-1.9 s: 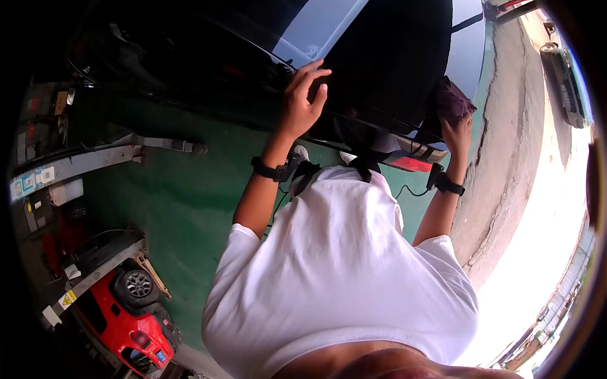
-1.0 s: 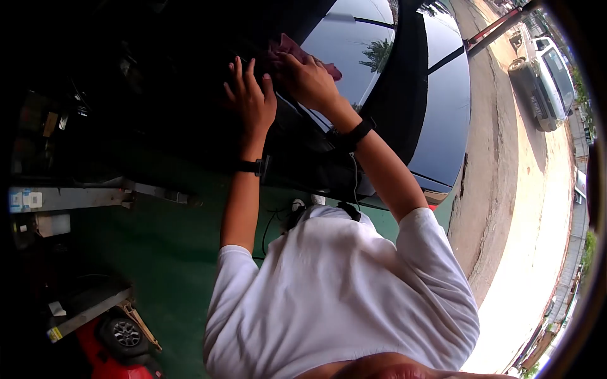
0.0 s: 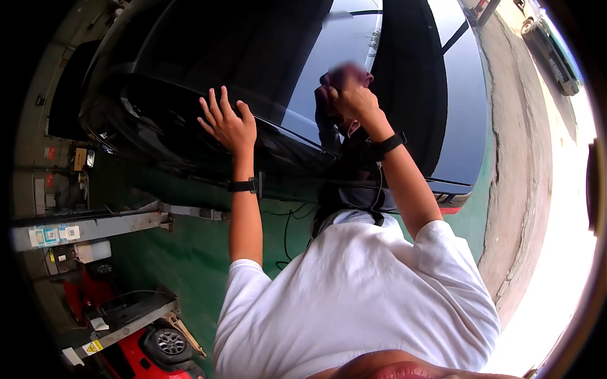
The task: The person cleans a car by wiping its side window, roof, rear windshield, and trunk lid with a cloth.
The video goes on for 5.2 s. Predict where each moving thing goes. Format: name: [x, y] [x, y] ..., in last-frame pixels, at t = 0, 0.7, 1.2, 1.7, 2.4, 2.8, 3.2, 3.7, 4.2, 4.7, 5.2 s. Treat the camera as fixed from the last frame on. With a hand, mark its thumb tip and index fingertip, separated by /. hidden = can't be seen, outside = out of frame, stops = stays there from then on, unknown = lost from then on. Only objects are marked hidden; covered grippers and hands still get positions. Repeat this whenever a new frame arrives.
maroon cleaning cloth: [345, 81] [352, 82] [322, 127] [381, 148] [311, 221] [424, 142] [410, 139] [413, 108] [437, 97] [463, 129] [332, 156]
right hand: [328, 90]/[351, 77] [343, 82]/[357, 80] [314, 149]/[324, 129] [394, 162]/[399, 142] [330, 219]/[314, 208] [424, 152]/[426, 127] [400, 153]/[412, 136] [393, 114]/[393, 95] [422, 82]/[417, 69] [457, 137]/[460, 120] [333, 184]/[328, 157]

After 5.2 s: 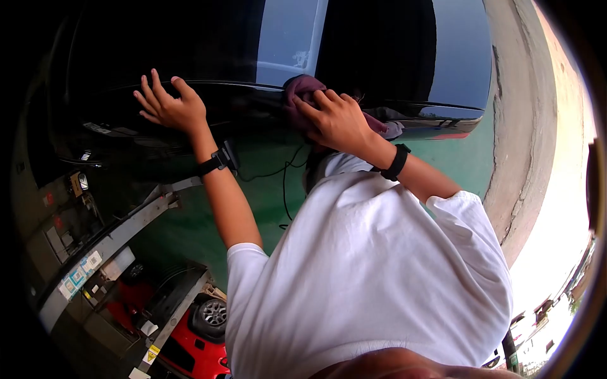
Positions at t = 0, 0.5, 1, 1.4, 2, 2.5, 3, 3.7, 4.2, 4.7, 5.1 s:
maroon cleaning cloth: [303, 99] [443, 116] [312, 114] [266, 163] [341, 162] [264, 140] [215, 156] [317, 126] [315, 120] [427, 89] [335, 68]
left hand: [176, 77]/[157, 68] [176, 77]/[159, 69] [270, 154]/[254, 131] [286, 177]/[277, 161] [314, 183]/[311, 170] [242, 173]/[242, 165] [230, 201]/[216, 187] [218, 359]/[217, 358] [229, 375]/[225, 378] [225, 374]/[218, 375] [162, 167]/[146, 144]
right hand: [314, 131]/[298, 101] [431, 119]/[453, 104] [299, 142]/[310, 120] [264, 193]/[265, 170] [356, 141]/[359, 135] [251, 151]/[252, 137] [222, 160]/[215, 150] [299, 144]/[300, 124] [300, 135]/[305, 114] [404, 79]/[423, 67] [331, 83]/[325, 63]

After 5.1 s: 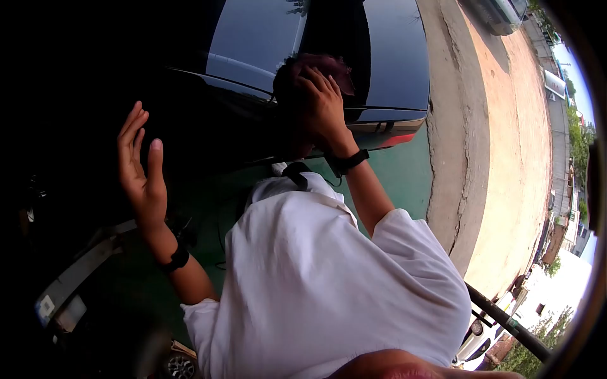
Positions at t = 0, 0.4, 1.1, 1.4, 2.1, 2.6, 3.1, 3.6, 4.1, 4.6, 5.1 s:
maroon cleaning cloth: [313, 80] [408, 87] [308, 69] [218, 72] [106, 79] [131, 103] [90, 76] [47, 90] [70, 102] [47, 97] hidden
left hand: [157, 144]/[143, 114] [210, 116]/[156, 92] [237, 164]/[236, 145] [215, 166]/[218, 155] [152, 142]/[158, 144] [109, 141]/[101, 122] [111, 141]/[98, 124] [84, 145]/[62, 132] [111, 164]/[94, 147] [70, 143]/[54, 130] unknown
right hand: [308, 94]/[305, 75] [403, 81]/[410, 68] [289, 85]/[298, 63] [196, 104]/[209, 69] [95, 133]/[81, 113] [166, 123]/[163, 79] [109, 97]/[91, 65] unknown

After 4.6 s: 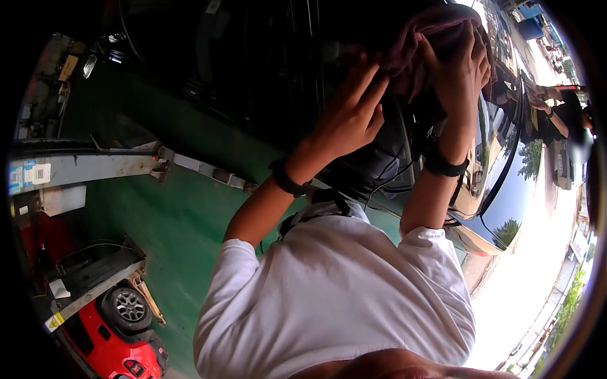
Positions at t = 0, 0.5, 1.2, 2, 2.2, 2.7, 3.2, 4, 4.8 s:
maroon cleaning cloth: [434, 47] [430, 16] outside outside [429, 44] [383, 154] [325, 125] [299, 123] [309, 132]
left hand: [378, 110]/[387, 74] [386, 33]/outside outside [328, 29]/outside [363, 92]/[383, 45] [325, 165]/[352, 153] [290, 152]/[302, 139] [290, 114]/[276, 98] [299, 133]/[302, 133]
right hand: [414, 39]/[472, 20] [419, 26]/[477, 18] outside outside [447, 65]/[459, 44] [382, 168]/[395, 163] [330, 127]/[337, 126] [297, 143]/[298, 126] [312, 142]/[319, 130]

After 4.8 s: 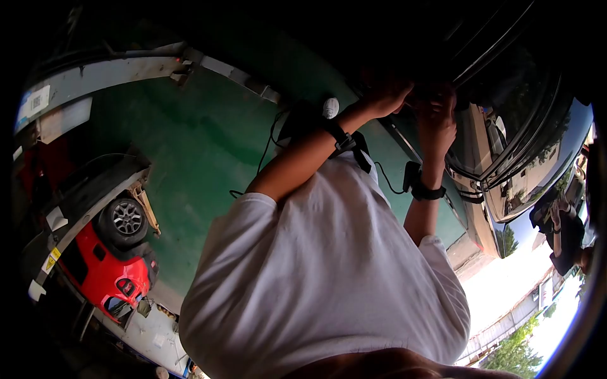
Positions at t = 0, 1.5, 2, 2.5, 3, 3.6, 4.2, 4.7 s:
maroon cleaning cloth: [422, 87] [387, 82] [411, 120] [422, 104] [449, 178] [442, 193] [423, 161] [446, 162]
left hand: [411, 83]/[409, 83] [373, 75]/[379, 60] [388, 120]/[390, 111] [428, 50]/[434, 45] [474, 79]/[507, 56] [455, 88]/[508, 54] [452, 86]/[503, 49] [466, 72]/[508, 53]
right hand: [424, 101]/[437, 92] [377, 129]/[389, 108] [394, 136]/[416, 121] [415, 120]/[428, 106] [432, 166]/[451, 168] [429, 192]/[451, 193] [416, 168]/[435, 158] [441, 157]/[453, 156]

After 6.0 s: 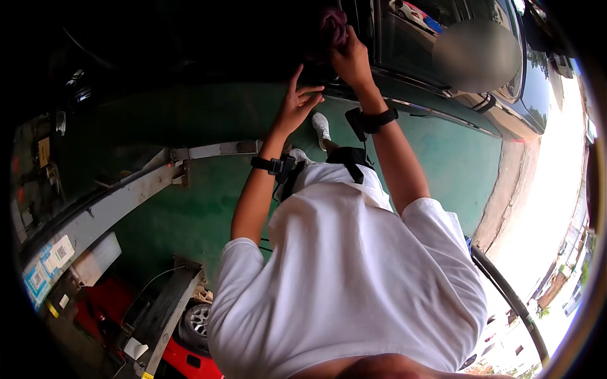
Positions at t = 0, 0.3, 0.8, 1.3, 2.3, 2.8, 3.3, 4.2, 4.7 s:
maroon cleaning cloth: [332, 28] [316, 67] [208, 25] [273, 58] [430, 121] [343, 102] [357, 87] [427, 127] [377, 86]
left hand: [320, 99]/[302, 68] [327, 86]/[322, 65] [226, 24]/[213, 20] [293, 68]/[270, 52] [417, 135]/[420, 119] [345, 105]/[337, 98] [343, 86]/[341, 85] [426, 129]/[421, 129] [326, 96]/[321, 89]
right hand: [328, 48]/[338, 30] [319, 91]/[321, 75] [467, 17]/[487, 4] [466, 1]/outside [453, 54]/[465, 38] [349, 123]/[355, 94] [365, 108]/[356, 87] [428, 144]/[434, 126] [372, 101]/[369, 91]

